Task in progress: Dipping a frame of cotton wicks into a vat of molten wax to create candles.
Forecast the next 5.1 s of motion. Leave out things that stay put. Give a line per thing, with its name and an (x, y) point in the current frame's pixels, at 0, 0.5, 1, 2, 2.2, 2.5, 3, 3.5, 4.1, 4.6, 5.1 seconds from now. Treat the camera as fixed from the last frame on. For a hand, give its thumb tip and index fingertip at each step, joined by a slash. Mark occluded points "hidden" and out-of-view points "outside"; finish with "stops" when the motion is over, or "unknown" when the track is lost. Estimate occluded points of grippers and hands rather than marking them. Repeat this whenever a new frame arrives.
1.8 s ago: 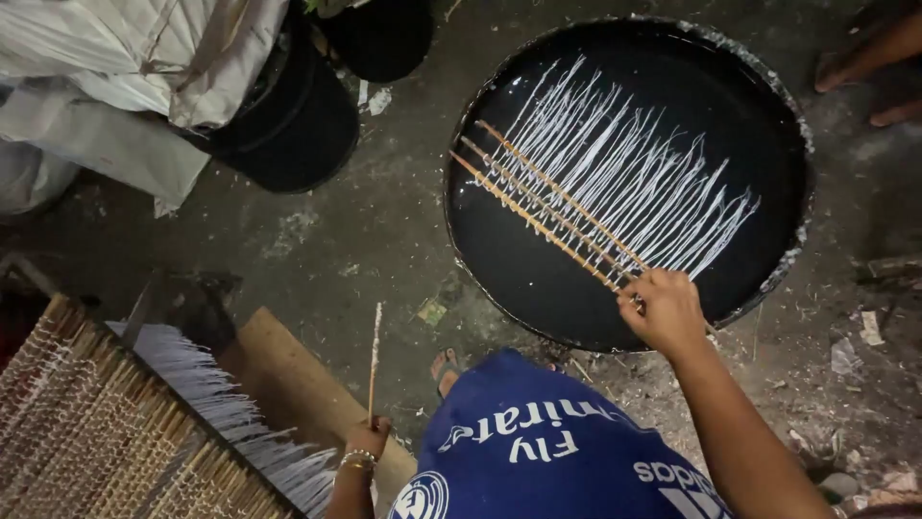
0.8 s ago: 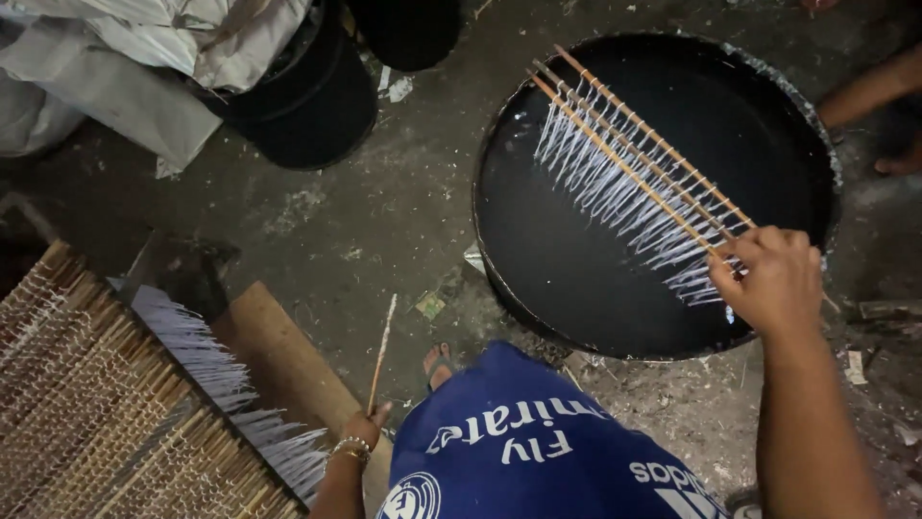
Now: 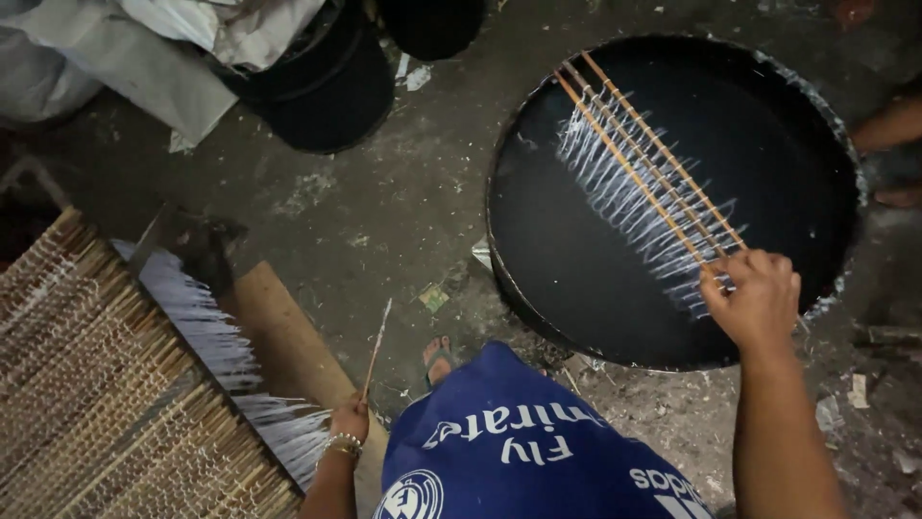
bunch of wooden rods with white wicks: (651, 179) (652, 177) (652, 184) (736, 105) (801, 39) outside outside outside outside outside outside
wax-coated wooden stick: (373, 358) (374, 360) (368, 351) (561, 222) (615, 219) (679, 215) (669, 228) (605, 253) (737, 182) (648, 249) (699, 214)
left hand: (365, 395)/(368, 384) (365, 398)/(366, 389) (359, 391)/(361, 385) (489, 254)/(517, 242) (541, 246)/(566, 222) (592, 248)/(620, 215) (597, 257)/(615, 237) (551, 270)/(553, 277) (650, 206)/(672, 185) (582, 263)/(588, 267) (596, 250)/(622, 223)
right hand: (708, 274)/(715, 265) (701, 275)/(708, 267) (693, 277)/(701, 271) (847, 223)/(879, 218) outside outside outside outside outside outside outside

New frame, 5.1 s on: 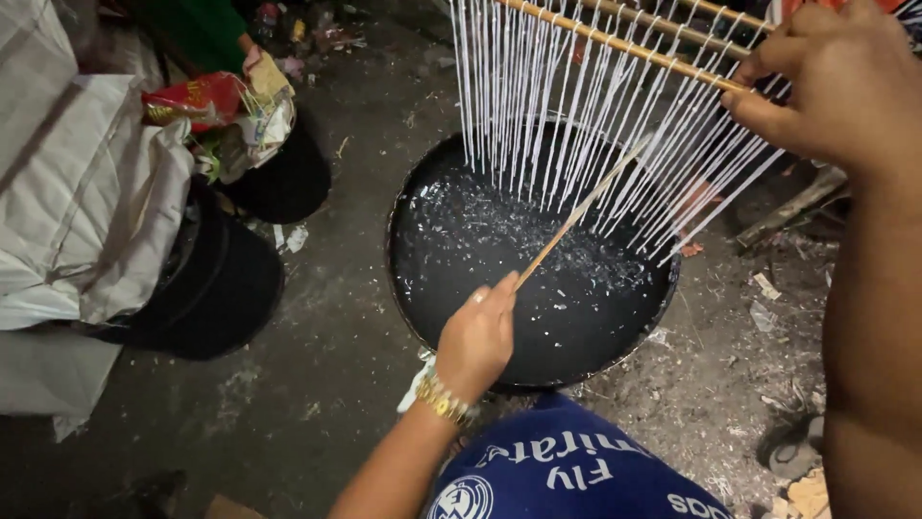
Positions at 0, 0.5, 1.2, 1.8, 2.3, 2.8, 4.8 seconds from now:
bunch of wooden rods with white wicks: (612, 52) (616, 48) (634, 41) (625, 59) (625, 41) (640, 33) hidden
wax-coated wooden stick: (556, 239) (566, 235) (533, 258) (568, 210) (542, 275) (528, 213) (532, 257)
left hand: (506, 302)/(512, 273) (527, 279)/(534, 263) (486, 302)/(495, 291) (528, 247)/(532, 231) (499, 308)/(506, 313) (482, 287)/(488, 258) (494, 303)/(503, 295)
right hand: (736, 100)/(752, 75) (736, 96)/(756, 74) (756, 86)/(777, 68) (763, 103)/(781, 89) (765, 89)/(785, 62) (772, 82)/(791, 63) unknown

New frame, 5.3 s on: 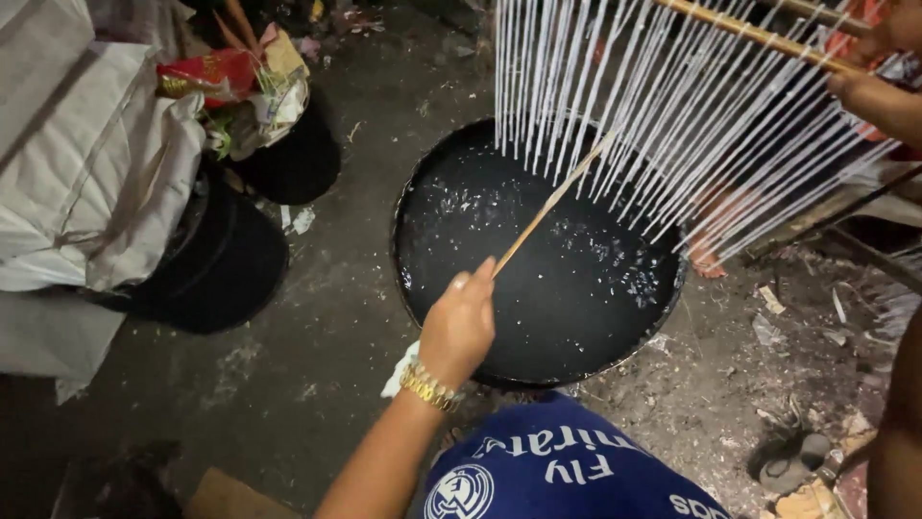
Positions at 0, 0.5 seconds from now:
left hand: (484, 291)/(489, 259) (499, 278)/(507, 257)

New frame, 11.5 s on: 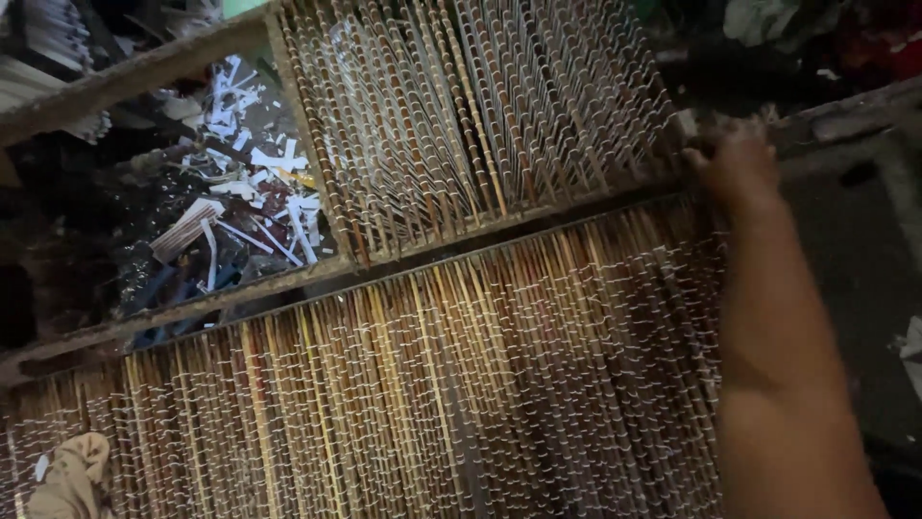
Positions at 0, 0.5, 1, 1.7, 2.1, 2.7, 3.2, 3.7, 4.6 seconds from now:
bunch of wooden rods with white wicks: hidden hidden (776, 385) (792, 384) (812, 384) (813, 360) (816, 364) (839, 386) (804, 350)
right hand: (687, 154)/(702, 139) (741, 190)/(744, 184) outside outside/(851, 480) outside/(874, 475) (878, 482)/(836, 447) (855, 478)/(838, 448) (872, 507)/(863, 493) (818, 454)/(825, 448)

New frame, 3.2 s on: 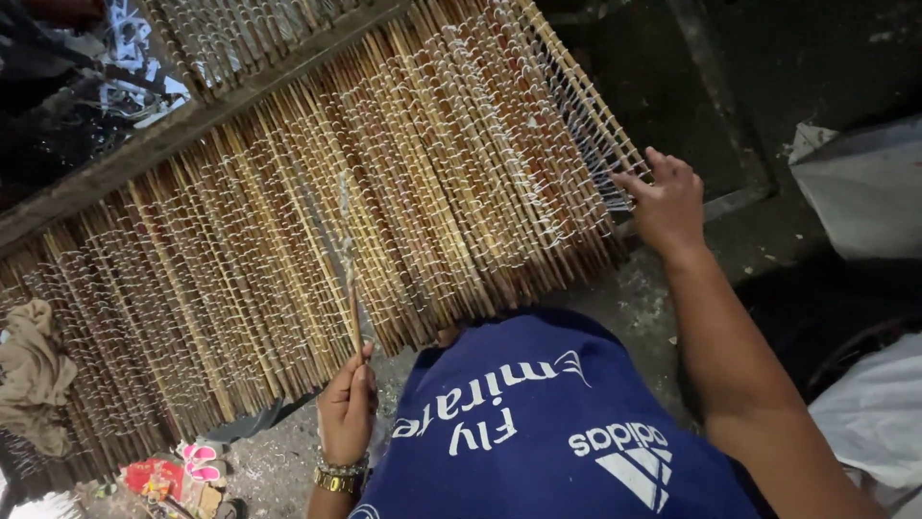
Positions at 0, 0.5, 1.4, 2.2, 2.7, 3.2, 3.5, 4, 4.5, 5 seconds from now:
wax-coated wooden stick: (350, 283) (355, 279) (347, 280) (277, 261) (341, 249) (467, 349) (448, 505) outside outside outside
bunch of wooden rods with white wicks: (583, 98) (598, 110) (586, 96) (884, 51) (720, 417) outside outside outside outside outside
left hand: (363, 371)/(372, 349) (366, 364)/(376, 345) (357, 369)/(365, 348) (270, 347)/(287, 322) (330, 350)/(359, 340) (487, 474)/(561, 438) outside outside outside outside
right hand: (631, 196)/(618, 174) (644, 215)/(637, 206) (614, 192)/(622, 187) outside unknown

